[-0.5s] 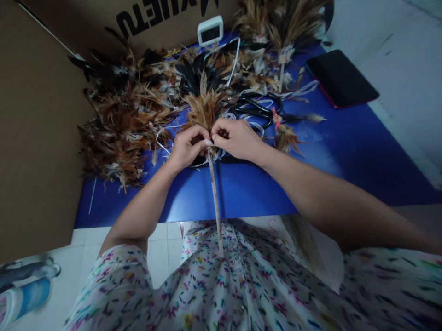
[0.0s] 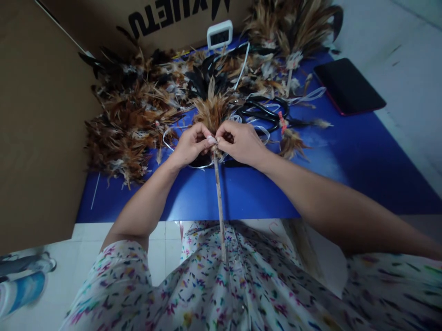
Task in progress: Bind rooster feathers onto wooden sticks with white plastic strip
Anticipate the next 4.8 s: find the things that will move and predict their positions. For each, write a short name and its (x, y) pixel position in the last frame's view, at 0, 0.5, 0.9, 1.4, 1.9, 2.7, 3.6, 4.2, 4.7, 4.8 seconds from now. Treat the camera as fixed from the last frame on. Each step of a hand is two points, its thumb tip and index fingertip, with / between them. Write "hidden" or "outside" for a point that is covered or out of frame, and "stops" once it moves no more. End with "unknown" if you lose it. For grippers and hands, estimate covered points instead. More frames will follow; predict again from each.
wooden stick with brown feathers bound on: (215, 161) (217, 161) (217, 159) (215, 158) (211, 154) (210, 152) (209, 151) (208, 151) (211, 150) (212, 149)
white plastic binding strip: (213, 142) (210, 142) (210, 143) (214, 140) (213, 137) (213, 135) (211, 135) (211, 135) stops
left hand: (220, 142)/(207, 139) (221, 138)/(205, 141) (216, 144)/(204, 141) (219, 142)/(203, 137) (207, 138)/(207, 137) (210, 139)/(213, 134) (207, 138)/(213, 132) (208, 136)/(208, 133) stops
right hand: (219, 140)/(218, 141) (217, 141)/(216, 146) (212, 145)/(216, 153) (226, 136)/(215, 132) (221, 136)/(213, 134) (213, 134)/(210, 134) (213, 133)/(211, 133) (215, 131)/(211, 133) (218, 128)/(214, 129) (219, 126)/(215, 128)

